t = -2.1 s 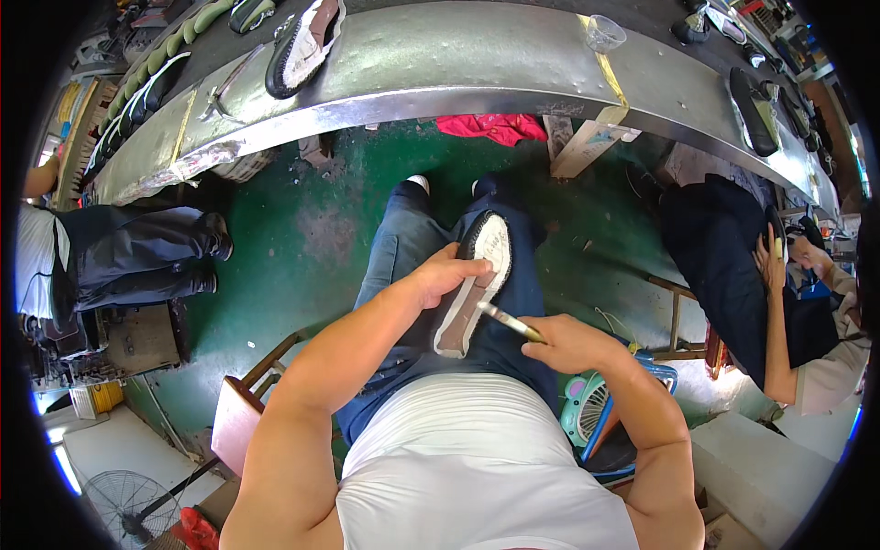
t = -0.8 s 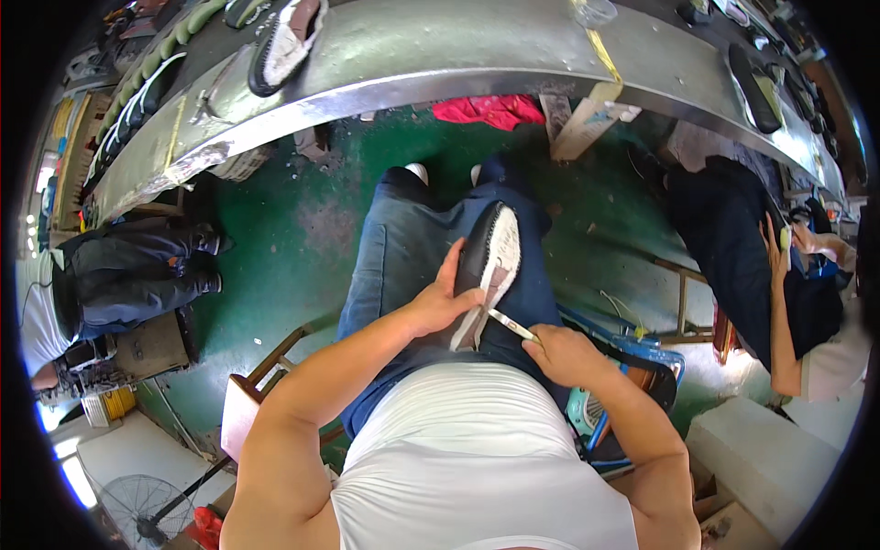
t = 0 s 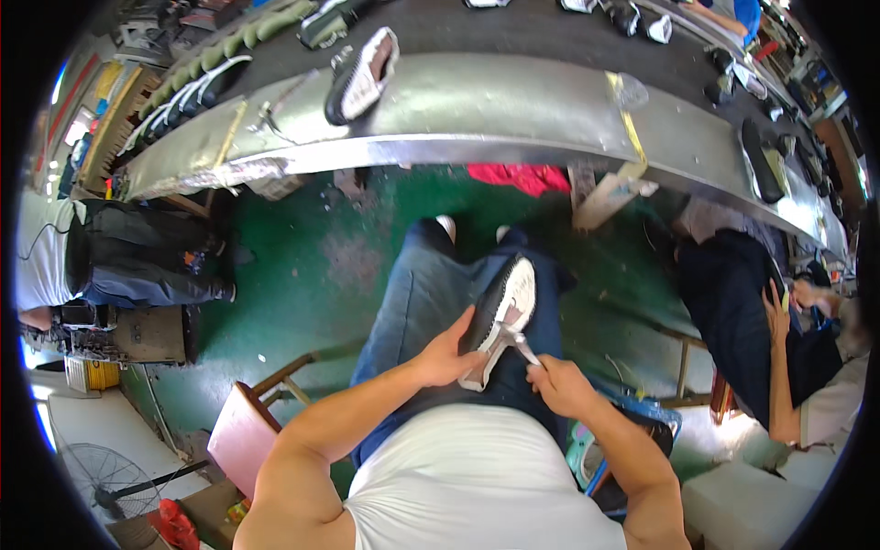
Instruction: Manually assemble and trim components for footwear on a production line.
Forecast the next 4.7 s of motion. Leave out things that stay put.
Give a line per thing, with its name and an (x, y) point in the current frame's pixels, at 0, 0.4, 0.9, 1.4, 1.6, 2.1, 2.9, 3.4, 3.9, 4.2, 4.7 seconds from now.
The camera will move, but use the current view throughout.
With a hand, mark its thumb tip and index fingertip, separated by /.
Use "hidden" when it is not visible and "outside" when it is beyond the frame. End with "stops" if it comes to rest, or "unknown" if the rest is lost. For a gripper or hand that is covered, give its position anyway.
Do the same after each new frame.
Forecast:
metal lasting pliers: (525, 351) (538, 343) (543, 328) (536, 336) (545, 339) (498, 333) (492, 325) (519, 297) (523, 329) (516, 357) (503, 348)
black and olive loafer: (499, 320) (488, 132) (495, 12) (501, 23) stops
black and olive loafer: (362, 76) (362, 76) (362, 76) (339, 84) (409, 220) (459, 324) (460, 325) (472, 324) (493, 316) (490, 317) (502, 320)
left hand: (479, 355)/(467, 308) (467, 132)/(461, 113) (470, 23)/(478, 16) (367, 31)/(369, 20) (417, 177)/(409, 128) (452, 280)/(456, 251) (457, 298)/(462, 259) (479, 292)/(480, 254) (460, 345)/(479, 301) (474, 361)/(472, 308) (461, 341)/(478, 315)
right hand: (530, 369)/(535, 374) (547, 354)/(535, 365) (552, 334)/(535, 349) (544, 344)/(529, 356) (537, 367)/(533, 355) (498, 370)/(493, 352) (505, 353)/(508, 337) (520, 336)/(521, 332) (527, 361)/(532, 353) (536, 379)/(534, 348) (541, 370)/(541, 353)

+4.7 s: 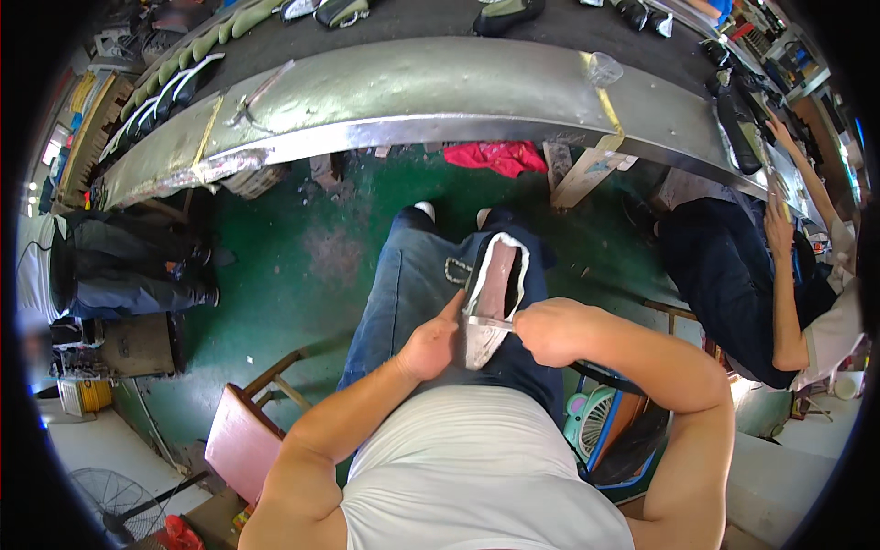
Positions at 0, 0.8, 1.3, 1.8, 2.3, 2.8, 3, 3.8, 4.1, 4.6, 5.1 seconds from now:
metal lasting pliers: (496, 324) (506, 333) (512, 290) (497, 266) (492, 297) (505, 311) (543, 315) (524, 318) (519, 313) (505, 306) (536, 312)
black and olive loafer: (492, 298) (479, 289) (487, 283) (482, 285) (480, 293) (481, 286) (481, 267) (492, 290) (493, 296) stops
left hand: (454, 320)/(468, 295) (442, 289)/(451, 284) (474, 299)/(471, 268) (481, 311)/(478, 274) (463, 319)/(447, 296) (475, 343)/(451, 282) (458, 309)/(438, 252) (478, 280)/(472, 271) (483, 291)/(470, 297) (475, 268)/(475, 258) (499, 276)/(487, 264)
right hand: (536, 343)/(534, 328) (526, 361)/(524, 354) (532, 308)/(536, 296) (505, 281)/(519, 283) (500, 320)/(511, 328) (513, 335)/(519, 340) (547, 326)/(537, 341) (529, 347)/(534, 344) (528, 341)/(528, 339) (509, 328)/(517, 325) (540, 328)/(531, 340)

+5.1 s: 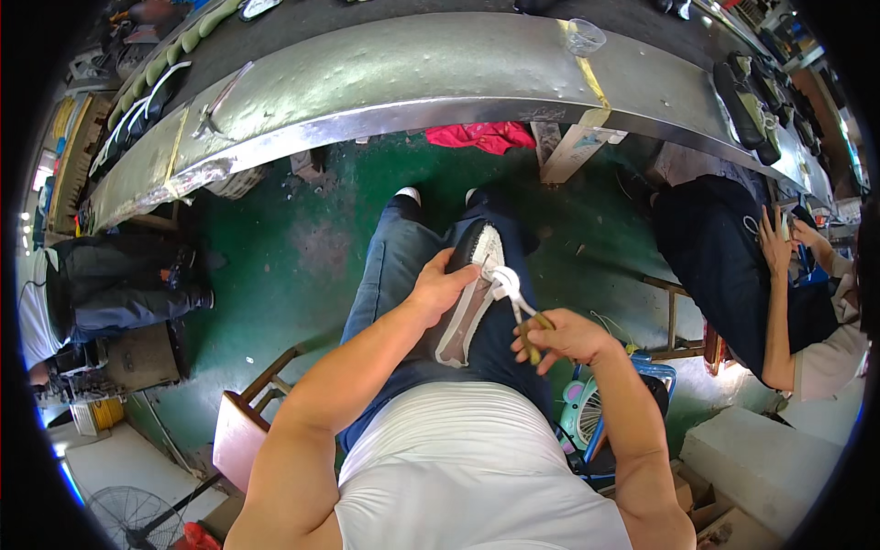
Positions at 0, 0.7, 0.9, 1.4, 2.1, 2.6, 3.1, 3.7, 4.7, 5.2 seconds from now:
metal lasting pliers: (518, 305) (502, 328) (510, 332) (500, 313) (550, 214) (652, 80) (655, 85) (659, 93) (654, 97) (648, 89)
black and olive loafer: (467, 293) (469, 293) (473, 294) (482, 291) (474, 296) (349, 38) outside stops
left hand: (477, 268)/(467, 254) (485, 274)/(464, 255) (488, 279)/(463, 252) (476, 319)/(442, 262) (487, 265)/(466, 256) (378, 15)/(361, 2) outside outside outside outside
right hand: (522, 323)/(515, 334) (518, 347)/(523, 338) (524, 351)/(530, 342) (514, 334)/(523, 336) (563, 238)/(564, 249) (655, 95)/(670, 87) (656, 100)/(672, 92) (661, 108)/(675, 99) (655, 114)/(671, 99) (650, 108)/(665, 94)

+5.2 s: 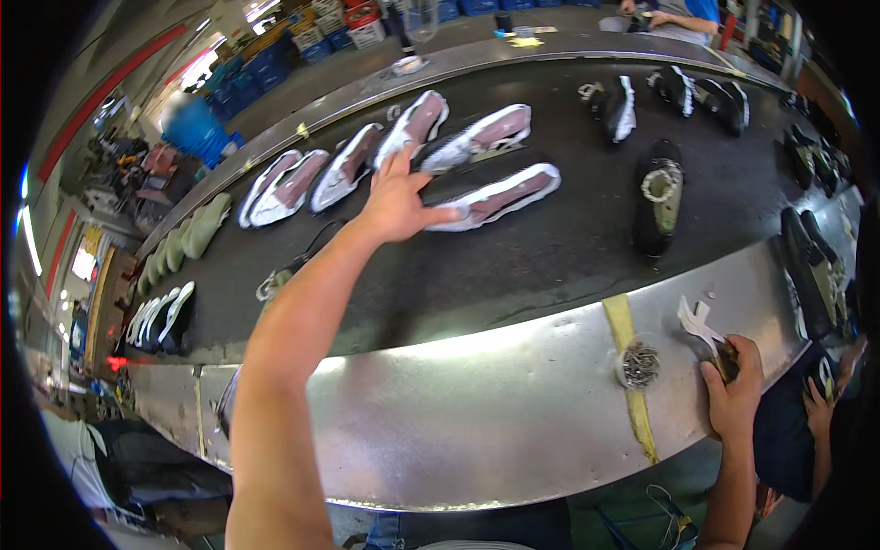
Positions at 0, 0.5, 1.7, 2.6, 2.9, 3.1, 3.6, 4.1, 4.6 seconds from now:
metal lasting pliers: (711, 338) (710, 333) (566, 541) outside outside outside outside outside outside
black and olive loafer: (491, 191) (504, 196) (391, 435) outside outside outside outside outside outside
black and olive loafer: (480, 137) (460, 150) (323, 402) stops
left hand: (449, 214)/(430, 182) (478, 214)/(449, 193) (432, 434)/(418, 375) outside/(446, 549) outside/(442, 541) outside/(436, 536) outside outside outside
right hand: (711, 371)/(732, 342) (712, 363)/(732, 336) outside outside outside outside outside outside outside

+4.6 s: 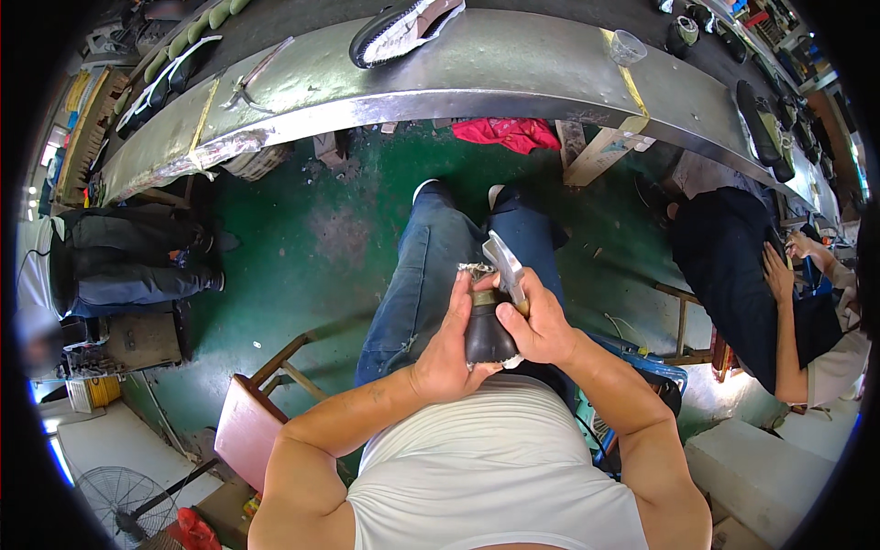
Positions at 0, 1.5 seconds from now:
metal lasting pliers: (509, 272) (521, 354)
black and olive loafer: (487, 323) (497, 271)
left hand: (498, 363)/(466, 283) (486, 267)/(484, 222)
right hand: (499, 307)/(495, 278) (534, 348)/(524, 327)

